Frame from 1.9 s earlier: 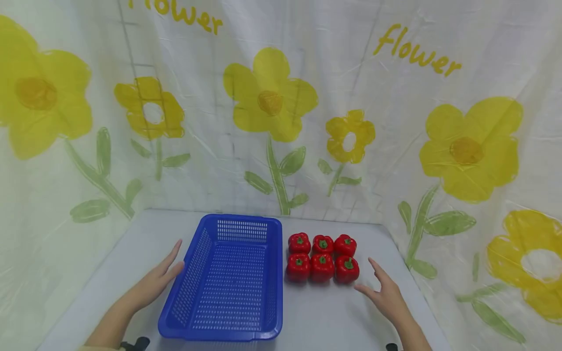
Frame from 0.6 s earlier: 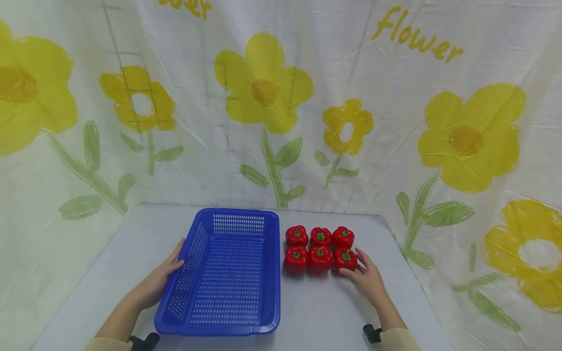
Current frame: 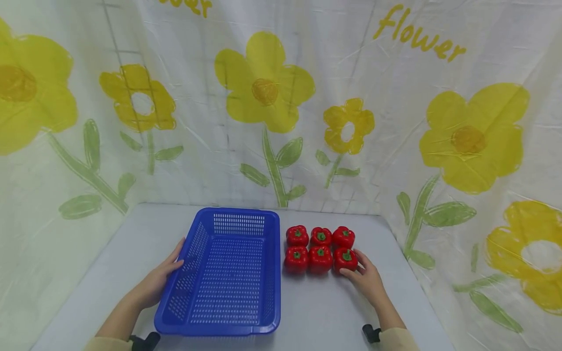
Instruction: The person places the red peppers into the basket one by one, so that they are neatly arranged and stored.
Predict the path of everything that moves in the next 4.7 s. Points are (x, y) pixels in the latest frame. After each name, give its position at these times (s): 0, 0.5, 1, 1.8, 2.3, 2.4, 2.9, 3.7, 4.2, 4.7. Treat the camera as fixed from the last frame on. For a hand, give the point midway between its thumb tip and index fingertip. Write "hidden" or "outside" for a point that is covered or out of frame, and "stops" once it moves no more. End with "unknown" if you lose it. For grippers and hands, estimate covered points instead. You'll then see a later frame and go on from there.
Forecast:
red bell pepper: (346, 260) (346, 260) (346, 262) (352, 260) (353, 257) (353, 256) (349, 254) (338, 246) (329, 241) (319, 237)
right hand: (344, 259) (345, 258) (345, 260) (351, 259) (352, 254) (352, 254) (348, 250) (337, 244) (329, 240) (318, 236)

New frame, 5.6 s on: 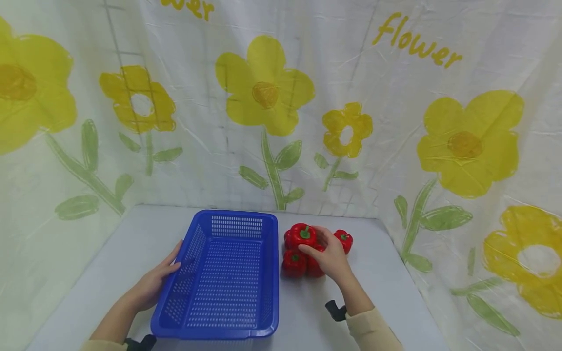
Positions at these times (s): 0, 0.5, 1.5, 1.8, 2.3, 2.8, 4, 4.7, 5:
red bell pepper: (303, 237) (295, 234) (279, 229) (274, 228) (263, 224) (248, 222) (230, 222) (223, 226) (220, 229)
right hand: (303, 236) (295, 232) (278, 222) (273, 223) (261, 219) (247, 217) (229, 217) (222, 223) (218, 226)

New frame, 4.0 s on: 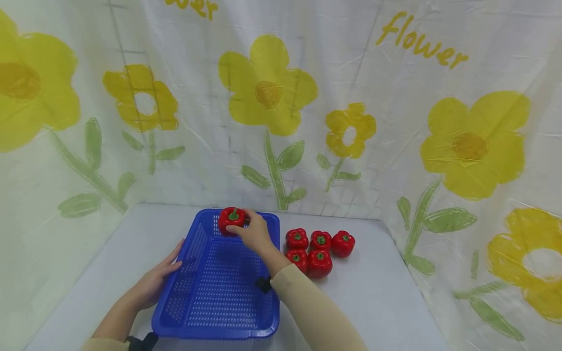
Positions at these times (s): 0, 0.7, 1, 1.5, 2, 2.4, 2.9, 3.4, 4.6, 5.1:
red bell pepper: (232, 221) (225, 226) (221, 228) (220, 233) (219, 234) (216, 234) stops
right hand: (231, 216) (223, 223) (220, 226) (217, 231) (216, 231) (214, 232) (213, 232) (213, 231) (215, 216) (225, 210)

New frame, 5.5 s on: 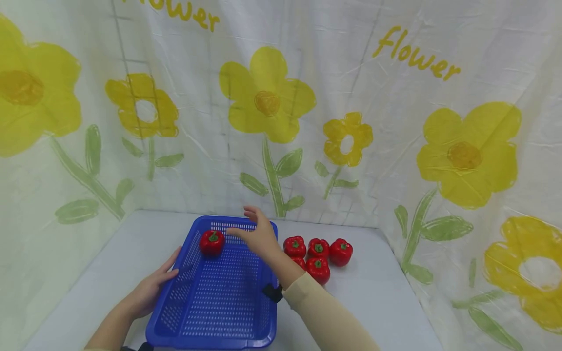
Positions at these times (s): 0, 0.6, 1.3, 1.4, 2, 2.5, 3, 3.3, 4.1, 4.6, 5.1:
right hand: (232, 217) (248, 221) (266, 230) (267, 231) (283, 242) (287, 246) (299, 252) (305, 253) (316, 260) (315, 264) (316, 266)

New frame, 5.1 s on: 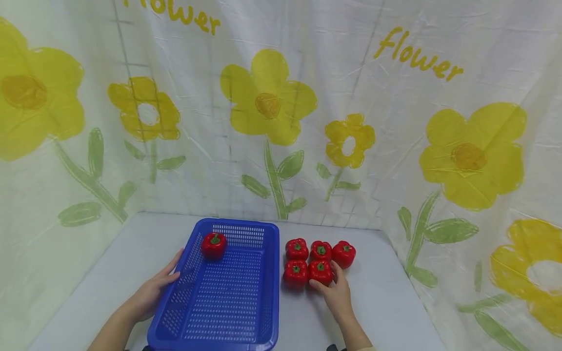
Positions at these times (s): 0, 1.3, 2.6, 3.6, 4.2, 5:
red bell pepper: (321, 273) (324, 270) (318, 257) (304, 251) (290, 245) (271, 238)
right hand: (318, 269) (321, 267) (315, 254) (301, 248) (288, 240) (268, 234)

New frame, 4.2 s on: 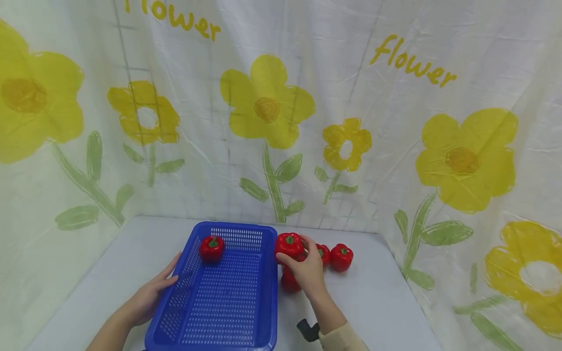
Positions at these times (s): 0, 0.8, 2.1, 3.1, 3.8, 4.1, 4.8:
red bell pepper: (289, 247) (270, 240) (247, 234) (238, 239) (237, 246) stops
right hand: (286, 243) (266, 236) (243, 229) (234, 237) stops

